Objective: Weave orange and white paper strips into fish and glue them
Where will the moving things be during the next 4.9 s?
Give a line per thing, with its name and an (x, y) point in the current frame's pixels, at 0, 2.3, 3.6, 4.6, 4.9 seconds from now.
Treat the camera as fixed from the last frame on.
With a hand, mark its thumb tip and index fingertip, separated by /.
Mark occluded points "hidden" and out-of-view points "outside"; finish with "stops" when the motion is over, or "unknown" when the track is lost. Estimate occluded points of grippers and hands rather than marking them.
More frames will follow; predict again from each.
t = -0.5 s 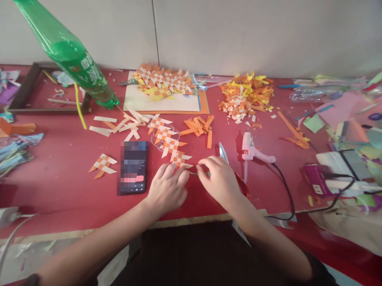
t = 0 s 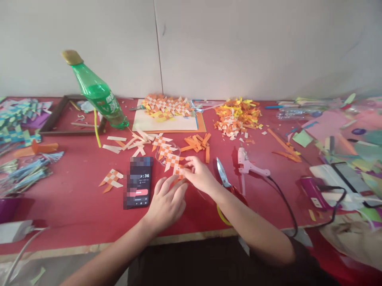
bunch of woven orange and white paper fish: (169, 155) (170, 106) stops
white paper strip: hidden hidden (180, 144) (188, 188) (191, 185)
left hand: (180, 195)/(188, 186) (135, 126)/(134, 123) (164, 153)/(158, 152) (188, 178)/(187, 185) (192, 183)/(188, 186)
right hand: (181, 170)/(185, 160) (184, 107)/(187, 103) (208, 159)/(206, 153) (195, 178)/(195, 175) (193, 181)/(193, 179)

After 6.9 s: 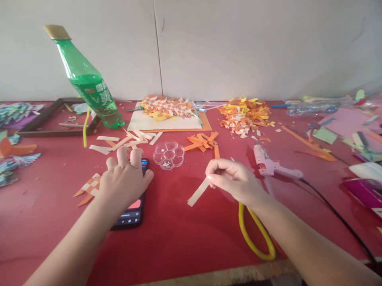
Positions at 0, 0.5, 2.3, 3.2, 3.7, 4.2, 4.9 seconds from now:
white paper strip: (199, 191) (201, 189) (189, 192) (190, 192) (192, 194) stops
pink hot glue gun: (270, 165) (270, 165) hidden (244, 187) (243, 189) stops
left hand: (146, 167)/(137, 153) (195, 185)/(192, 178) (188, 175)/(190, 177) (189, 175)/(190, 179) (193, 177)/(192, 182) stops
right hand: (208, 177)/(211, 180) (202, 184)/(205, 188) unknown

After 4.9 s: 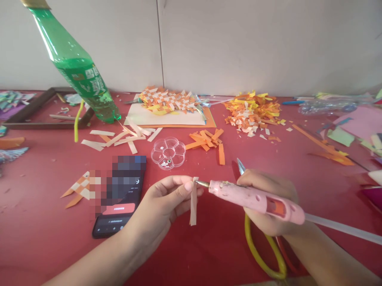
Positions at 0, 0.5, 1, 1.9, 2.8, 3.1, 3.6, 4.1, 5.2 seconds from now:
pink hot glue gun: (257, 201) (258, 200) (267, 189) (280, 171) stops
orange paper strip: hidden hidden hidden (194, 145) (210, 178) (209, 179) (210, 177) (212, 177) (207, 181)

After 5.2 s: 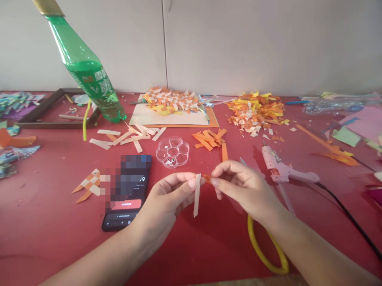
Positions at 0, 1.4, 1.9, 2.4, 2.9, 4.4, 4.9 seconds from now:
white paper strip: (197, 195) (197, 197) (203, 212) (214, 243) (213, 239) (199, 199) (200, 202)
orange paper strip: (211, 180) (210, 185) hidden hidden hidden (211, 181) (217, 186)
clear flower-shaped plastic box: (173, 152) (173, 152) (173, 152) (172, 143) stops
left hand: (197, 179)/(197, 183) (200, 178)/(200, 184) (206, 193)/(206, 192) (220, 224)/(219, 215) (220, 221)/(219, 215) (199, 181)/(201, 188) (201, 183)/(203, 188)
right hand: (210, 179)/(215, 179) (209, 183)/(210, 181) (200, 178)/(195, 181) (165, 168)/(158, 171) (150, 166)/(146, 170) (212, 180)/(211, 177) (210, 184)/(209, 182)

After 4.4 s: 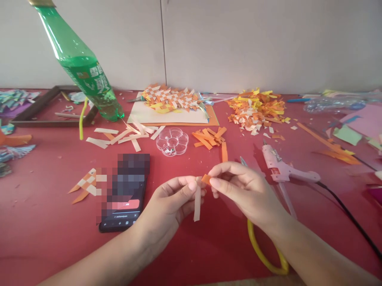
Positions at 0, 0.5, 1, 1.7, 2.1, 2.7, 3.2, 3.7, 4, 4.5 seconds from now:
white paper strip: (198, 199) (199, 202) (197, 200) (201, 205) (201, 205) (202, 205) (202, 206) (203, 207) (203, 207) (202, 204)
orange paper strip: (210, 181) (217, 186) (213, 185) (219, 188) (219, 189) (221, 189) (224, 190) stops
left hand: (198, 181)/(201, 188) (200, 183)/(202, 188) (198, 180)/(201, 189) (204, 185)/(205, 191) (203, 185)/(205, 190) (203, 187)/(205, 191) (204, 189)/(204, 192) (205, 190)/(205, 192) stops
right hand: (211, 180)/(211, 177) (210, 184)/(208, 182) (213, 184)/(211, 182) (209, 186)/(215, 185) (211, 187)/(214, 186) (211, 187)/(214, 186) (212, 187)/(216, 187) (209, 188)/(216, 188) (209, 188)/(215, 188) (209, 187)/(212, 185)

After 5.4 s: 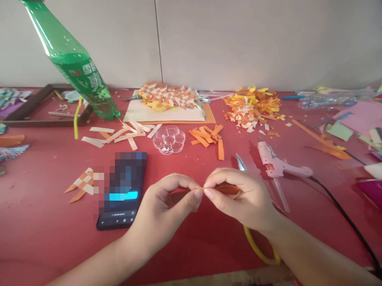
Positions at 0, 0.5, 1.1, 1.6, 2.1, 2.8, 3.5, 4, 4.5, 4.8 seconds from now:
white paper strip: (197, 203) (197, 197) (199, 202) (195, 212) (196, 209) (196, 204) (197, 204) (197, 206) (193, 214) (194, 211)
orange paper strip: (221, 190) (219, 187) (220, 193) (217, 192) (216, 193) (219, 192) (220, 191) (219, 192) (215, 197) (216, 198)
left hand: (202, 189)/(200, 194) (121, 187)/(109, 178) (195, 202)/(189, 190) (194, 196)/(194, 208) (197, 199)/(196, 202) (118, 185)/(117, 162) (118, 205)/(123, 191) (178, 197)/(176, 189) (194, 200)/(193, 209) (195, 199)/(196, 203)
right hand: (207, 188)/(207, 195) (207, 186)/(209, 192) (205, 192)/(208, 196) (202, 194)/(202, 197) (203, 195)/(203, 199) (203, 191)/(206, 195) (205, 191)/(208, 195) (204, 192)/(206, 196) (202, 197)/(203, 201) (203, 196)/(207, 204)

